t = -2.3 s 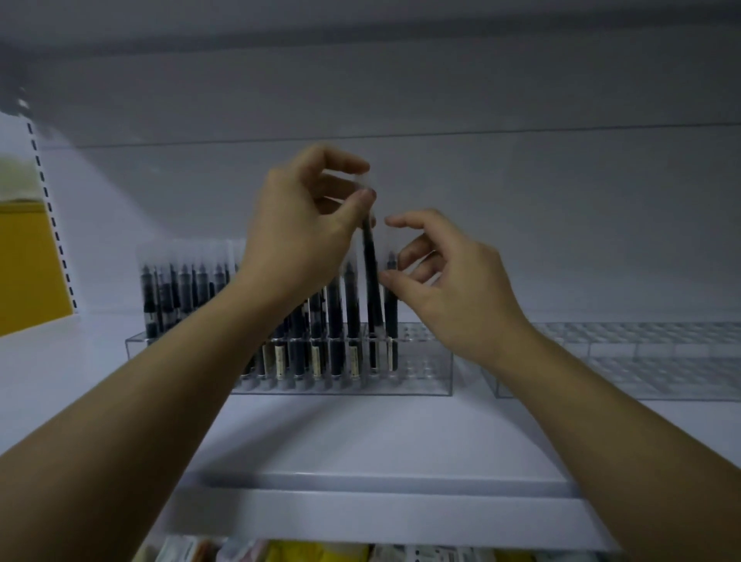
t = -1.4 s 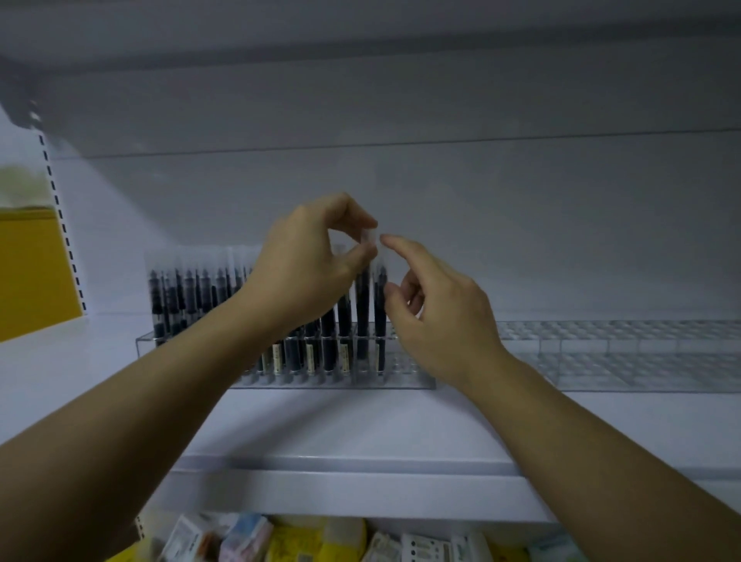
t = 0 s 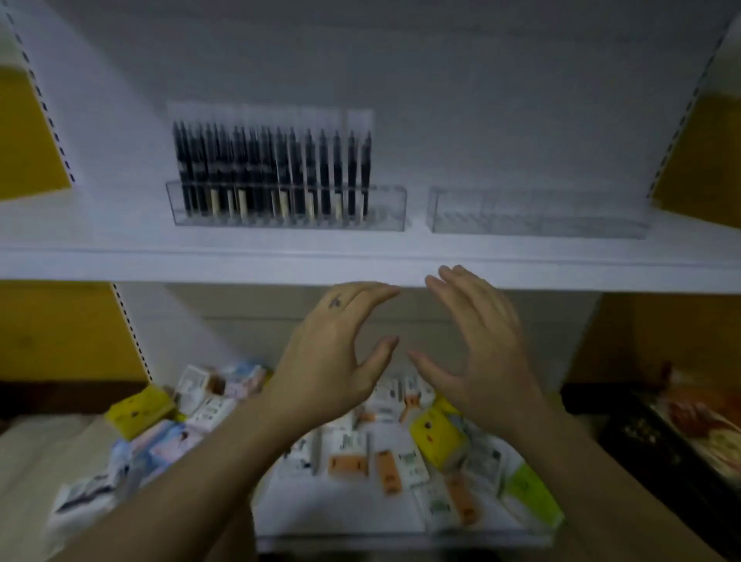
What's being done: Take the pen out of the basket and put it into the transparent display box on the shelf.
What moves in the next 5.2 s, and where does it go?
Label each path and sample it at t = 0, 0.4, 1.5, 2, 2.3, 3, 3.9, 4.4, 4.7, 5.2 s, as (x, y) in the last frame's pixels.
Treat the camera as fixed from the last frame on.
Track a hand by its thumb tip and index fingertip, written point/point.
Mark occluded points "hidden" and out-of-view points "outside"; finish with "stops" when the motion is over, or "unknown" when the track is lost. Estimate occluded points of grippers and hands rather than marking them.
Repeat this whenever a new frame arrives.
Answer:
left hand: (395, 335)/(396, 288) (397, 486)/(388, 438) outside outside outside outside outside outside outside outside
right hand: (412, 341)/(430, 275) (407, 494)/(416, 436) outside outside outside outside outside outside outside outside

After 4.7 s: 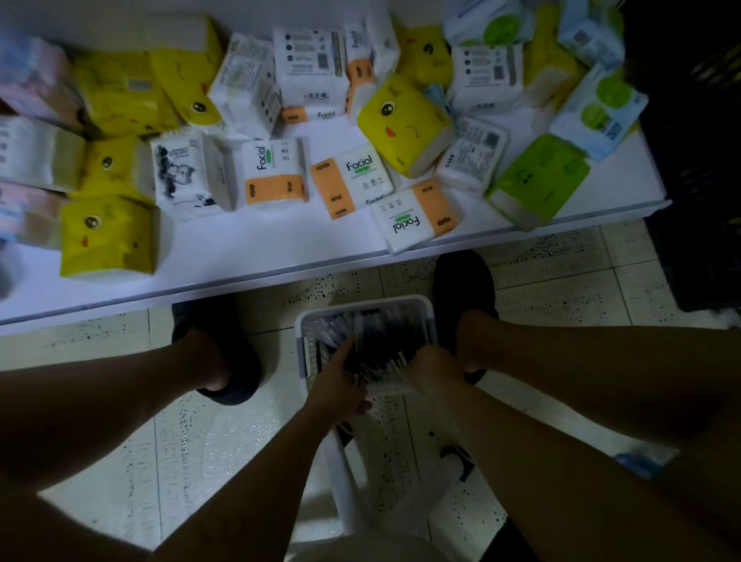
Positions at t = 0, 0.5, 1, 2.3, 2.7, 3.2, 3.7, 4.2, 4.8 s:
black pen with clear cap: hidden (349, 323) (301, 272) hidden hidden hidden hidden hidden hidden
black pen with clear cap: hidden (415, 349) (381, 277) hidden hidden hidden hidden hidden hidden
left hand: (364, 386)/(355, 331) (357, 351)/(366, 346) (306, 328)/(293, 279) unknown
right hand: (409, 368)/(416, 379) (410, 388)/(408, 378) (348, 341)/(350, 352) unknown

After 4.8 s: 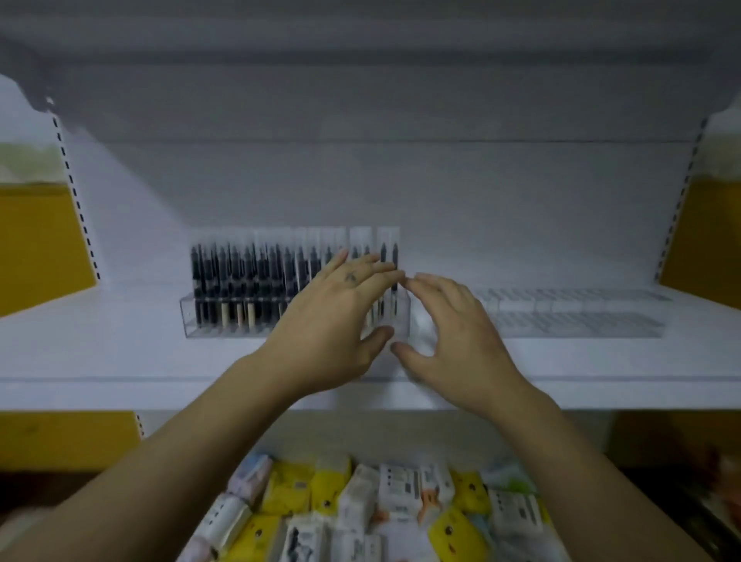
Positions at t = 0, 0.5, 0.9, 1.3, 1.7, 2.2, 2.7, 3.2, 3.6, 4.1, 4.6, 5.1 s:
black pen with clear cap: hidden hidden hidden hidden hidden hidden hidden hidden hidden hidden outside (394, 560)
left hand: (397, 325)/(408, 263) (377, 557)/(371, 497) outside outside outside outside outside outside outside outside outside (392, 556)/(408, 559)
right hand: (391, 339)/(401, 273) (399, 545)/(406, 481) outside outside outside outside outside outside outside outside outside outside/(433, 522)

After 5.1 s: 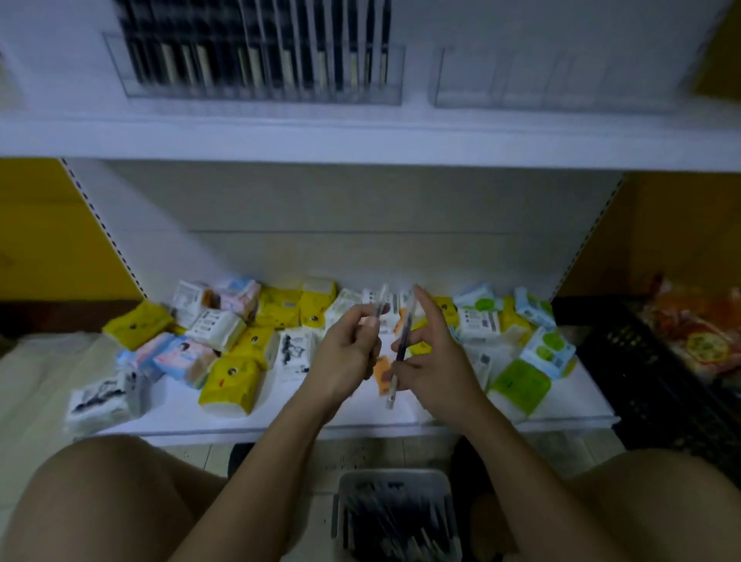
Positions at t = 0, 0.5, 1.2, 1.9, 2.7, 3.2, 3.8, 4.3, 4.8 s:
black pen with clear cap: (376, 324) (389, 164) outside outside (369, 16) (369, 16) hidden hidden hidden
black pen with clear cap: (402, 348) (450, 152) outside outside (386, 16) (386, 16) hidden hidden hidden
left hand: (375, 316)/(389, 318) (404, 130)/(424, 44) outside outside outside (399, 286)/(398, 259) (393, 426)/(382, 413) (388, 521)/(382, 526) (376, 524)/(372, 519)
right hand: (388, 364)/(414, 285) (444, 122)/(460, 50) outside outside (410, 6)/outside (416, 296)/(420, 252) (398, 431)/(401, 414) (420, 550)/(428, 560) (397, 551)/(404, 531)

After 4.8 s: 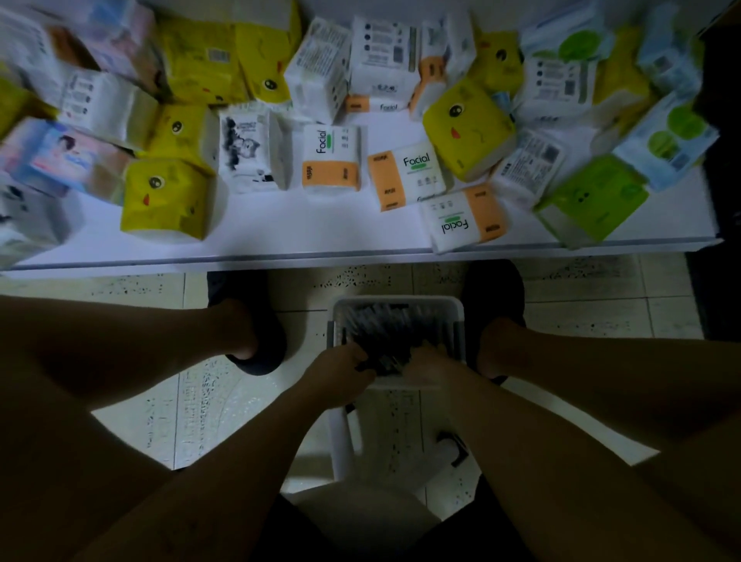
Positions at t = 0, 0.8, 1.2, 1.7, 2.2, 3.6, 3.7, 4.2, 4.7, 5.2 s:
black pen with clear cap: hidden hidden (405, 348) (412, 346) (424, 314) hidden hidden hidden hidden hidden
left hand: (373, 367)/(369, 357) (381, 354)/(379, 347) (382, 358)/(387, 351) (384, 349)/(383, 346) (383, 321)/(387, 291) unknown
right hand: (398, 369)/(407, 346) (427, 361)/(421, 364) (416, 363)/(408, 355) (420, 359)/(411, 355) (416, 333)/(415, 315) unknown

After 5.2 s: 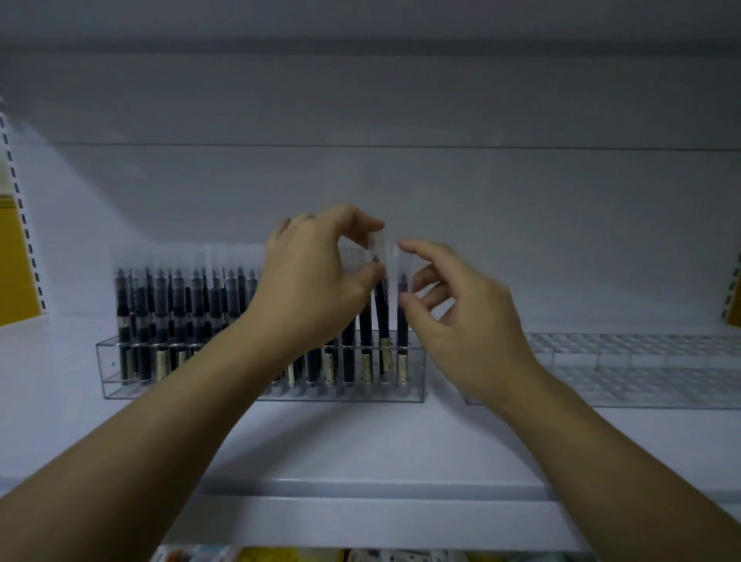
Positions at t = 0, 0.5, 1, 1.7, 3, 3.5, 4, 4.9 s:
black pen with clear cap: (382, 305) (386, 308) (388, 322) (388, 322) hidden hidden hidden hidden
left hand: (388, 258)/(386, 219) (393, 255)/(394, 224) (398, 292)/(399, 225) outside outside outside outside outside
right hand: (402, 290)/(397, 241) (401, 302)/(412, 237) (404, 304)/(420, 230) outside outside outside outside outside

